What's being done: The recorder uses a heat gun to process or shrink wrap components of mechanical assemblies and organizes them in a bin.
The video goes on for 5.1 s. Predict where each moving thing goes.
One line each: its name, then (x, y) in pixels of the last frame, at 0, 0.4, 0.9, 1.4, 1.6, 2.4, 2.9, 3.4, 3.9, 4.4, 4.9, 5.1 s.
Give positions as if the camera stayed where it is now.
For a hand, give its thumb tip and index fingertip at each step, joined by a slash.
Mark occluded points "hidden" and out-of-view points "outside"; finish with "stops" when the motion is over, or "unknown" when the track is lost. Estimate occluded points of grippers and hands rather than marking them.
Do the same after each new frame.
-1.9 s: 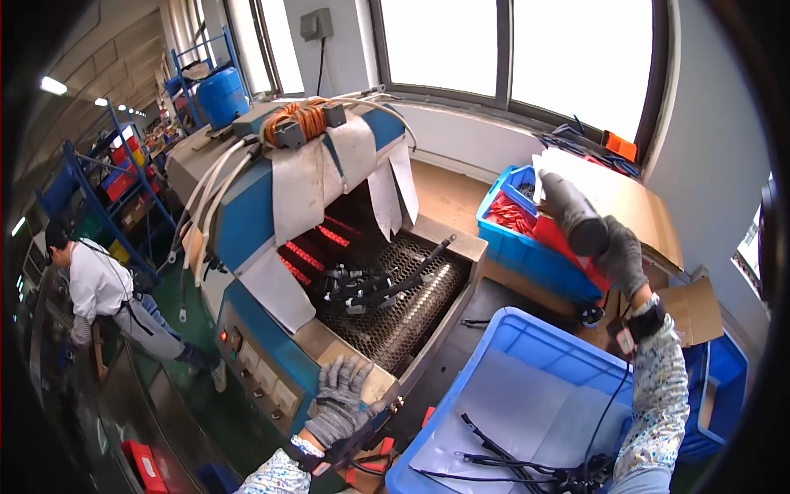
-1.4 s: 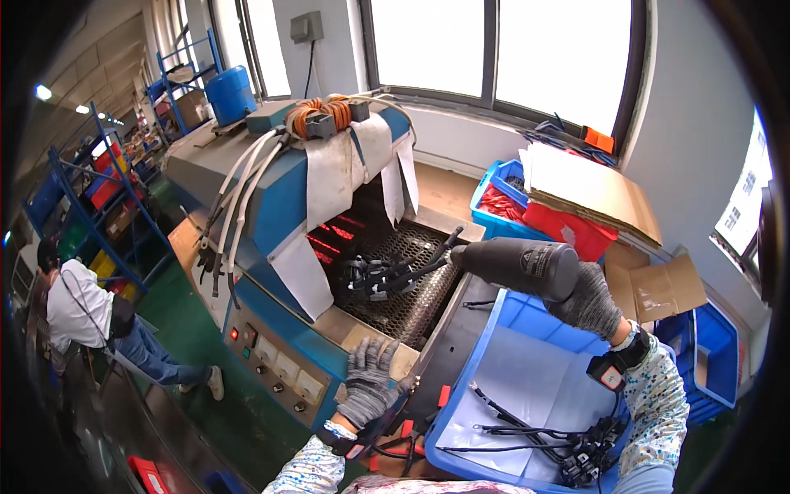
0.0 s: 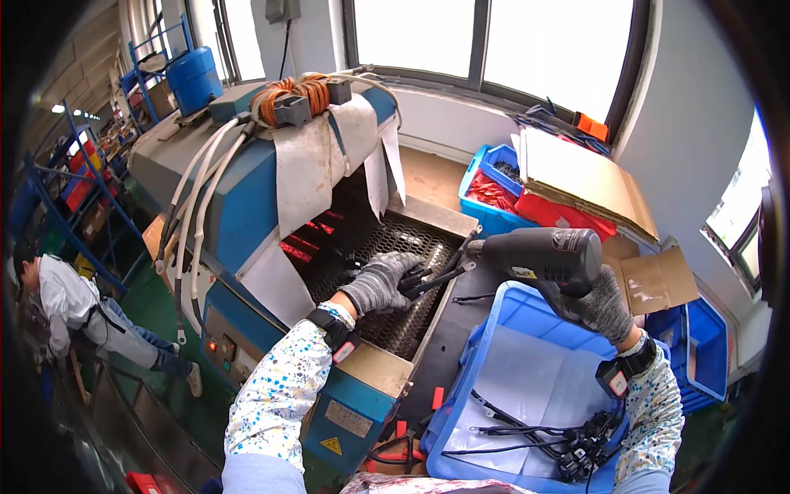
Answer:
black heat gun: (548, 257) (554, 258) (562, 262) (561, 295) (557, 301) (561, 317) (563, 331) (543, 360) (540, 366) (580, 292) (584, 179) (586, 169)
bunch of black cable assemblies: (397, 280) (406, 281) (414, 284) (424, 287) (428, 289) (440, 295) (446, 302) (444, 302) (450, 306) stops
left hand: (408, 299)/(420, 261) (411, 299)/(419, 274) (418, 304)/(427, 275) (427, 305)/(436, 278) (430, 305)/(435, 282) (440, 314)/(434, 285) (437, 321)/(444, 286) (440, 322)/(445, 278) (450, 322)/(449, 274) (454, 323)/(452, 281) (442, 336)/(450, 299) (447, 337)/(456, 299)
right hand: (557, 296)/(562, 276) (562, 298)/(568, 280) (569, 301)/(576, 283) (573, 330)/(579, 305) (567, 340)/(575, 318) (575, 356)/(586, 333) (577, 369)/(583, 340) (558, 394)/(570, 358) (556, 399)/(573, 366) (597, 328)/(604, 301) (600, 194)/(600, 177) (599, 184)/(600, 167)

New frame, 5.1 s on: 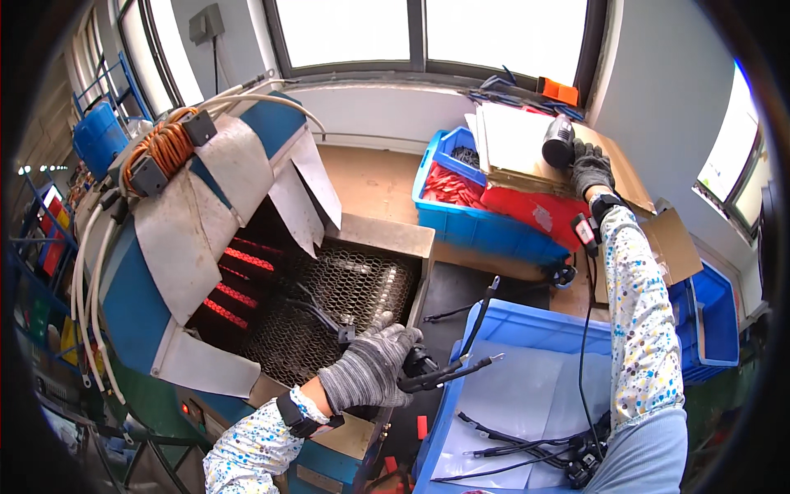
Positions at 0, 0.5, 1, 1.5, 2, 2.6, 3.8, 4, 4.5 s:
bunch of black cable assemblies: (412, 361) (415, 358) (389, 377) (560, 428) (585, 406) (561, 399) (587, 401) (592, 408) (592, 408)
left hand: (411, 387)/(416, 341) (415, 383)/(421, 338) (347, 409)/(322, 354) (377, 380)/(410, 367) (509, 397)/(522, 401) (551, 475)/(556, 454) unknown
right hand: (578, 160)/(577, 139) (446, 395)/(460, 334) (461, 334)/(451, 355) (685, 387)/(661, 412) (636, 355)/(633, 366) (595, 366)/(595, 363) (468, 380)/(473, 363) (540, 390)/(546, 369) (662, 426)/(651, 433)

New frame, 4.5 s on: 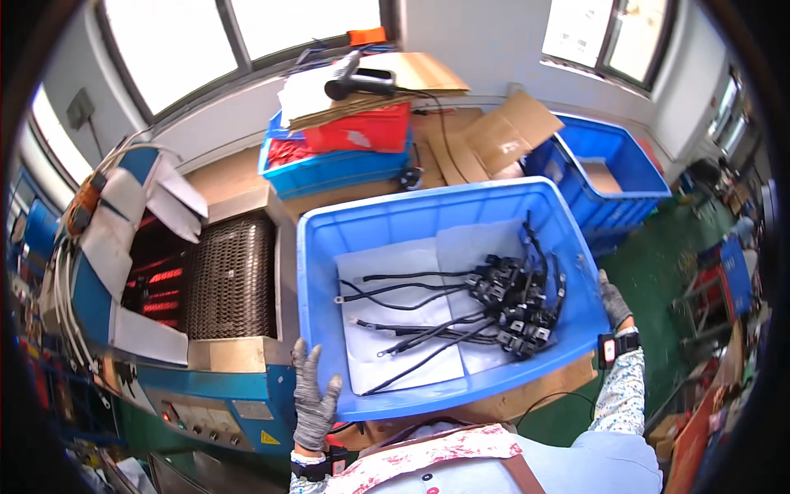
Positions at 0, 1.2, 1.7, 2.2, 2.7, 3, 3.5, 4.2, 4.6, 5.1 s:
black heat gun: (352, 78) (352, 78) (352, 78) (352, 78) (352, 78) (352, 78) (360, 76) (272, 183) (251, 203) (248, 208)
left hand: (343, 378)/(323, 347) (333, 398)/(330, 366) (336, 398)/(331, 367) (354, 397)/(344, 372) (350, 401)/(340, 376) (277, 391)/(289, 387) (275, 385)/(292, 386) (287, 389)/(302, 383) (272, 399)/(282, 392) (276, 397)/(288, 398)
right hand: (604, 276)/(599, 288) (596, 292)/(608, 278) (594, 286)/(605, 270) (598, 275)/(607, 259) (511, 184)/(518, 175) (398, 110)/(395, 92) (383, 91)/(387, 74) (316, 206)/(295, 186) (287, 233)/(285, 213) (277, 238)/(280, 223)

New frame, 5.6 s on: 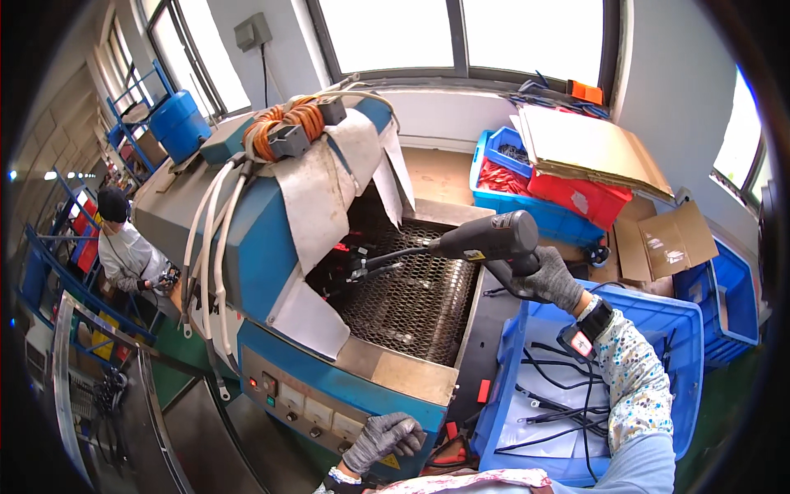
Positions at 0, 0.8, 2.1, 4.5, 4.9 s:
black heat gun: (494, 238) (490, 245) (501, 250) (565, 269) (607, 162)
right hand: (512, 279)/(515, 266) (510, 286)/(513, 267) (529, 296)/(527, 273) (604, 299)/(589, 275) (632, 172)/(629, 163)

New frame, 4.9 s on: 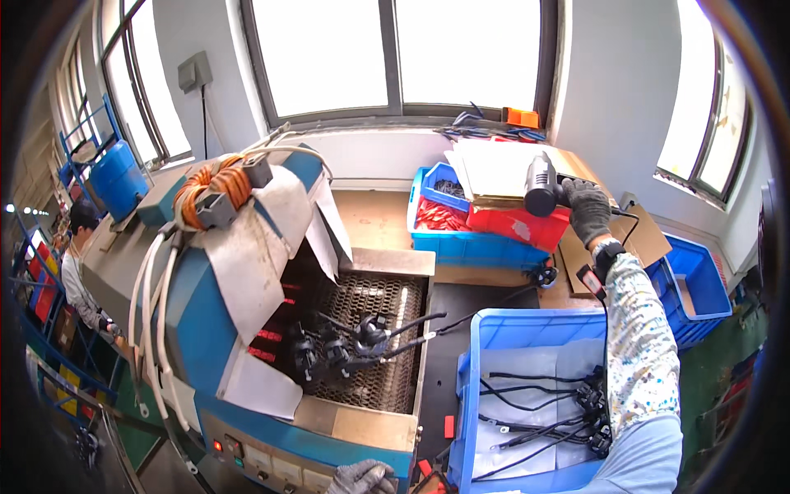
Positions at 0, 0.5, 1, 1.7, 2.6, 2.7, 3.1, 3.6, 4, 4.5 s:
black heat gun: (544, 188) (514, 159) stops
bunch of black cable assemblies: (337, 347) (337, 347) (337, 347) (348, 356) (580, 448) (594, 443) (605, 375) (586, 370) (579, 370) (589, 369)
left hand: (382, 470)/(391, 476) (377, 465)/(383, 473) (378, 467)/(386, 473) (334, 384)/(327, 362) (463, 382)/(480, 374) (481, 390)/(491, 378) (522, 398)/(515, 378) (542, 394)/(532, 384) (536, 353)/(516, 347) (557, 372)/(560, 349)
right hand: (571, 194)/(567, 185) (526, 175)/(529, 159) (425, 385)/(421, 381) (384, 346)/(381, 356) (673, 430)/(651, 453) (679, 414)/(659, 440) (649, 321)/(645, 341) (608, 325)/(604, 333) (606, 336)/(603, 340) (606, 356)/(606, 345)

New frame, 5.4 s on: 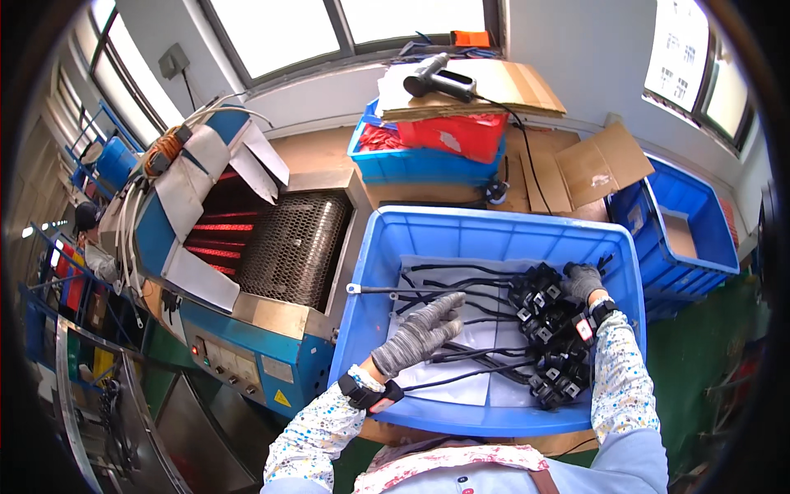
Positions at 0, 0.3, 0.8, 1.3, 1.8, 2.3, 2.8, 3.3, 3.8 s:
black heat gun: (433, 79) (433, 79) (429, 83) (441, 64) (481, 267) (460, 297) (457, 296) (462, 290) (466, 287)
left hand: (456, 329)/(460, 301) (399, 325)/(401, 286) (368, 359)/(351, 320) (367, 349)/(351, 312) (359, 357)/(343, 324) (354, 372)/(346, 346) (359, 377)/(351, 354) stops
right hand: (558, 282)/(567, 270) (544, 222)/(547, 212) (455, 103)/(460, 84) (467, 111)/(469, 104) (545, 284)/(521, 263) (503, 313)/(504, 294) (497, 315)/(500, 294) stops

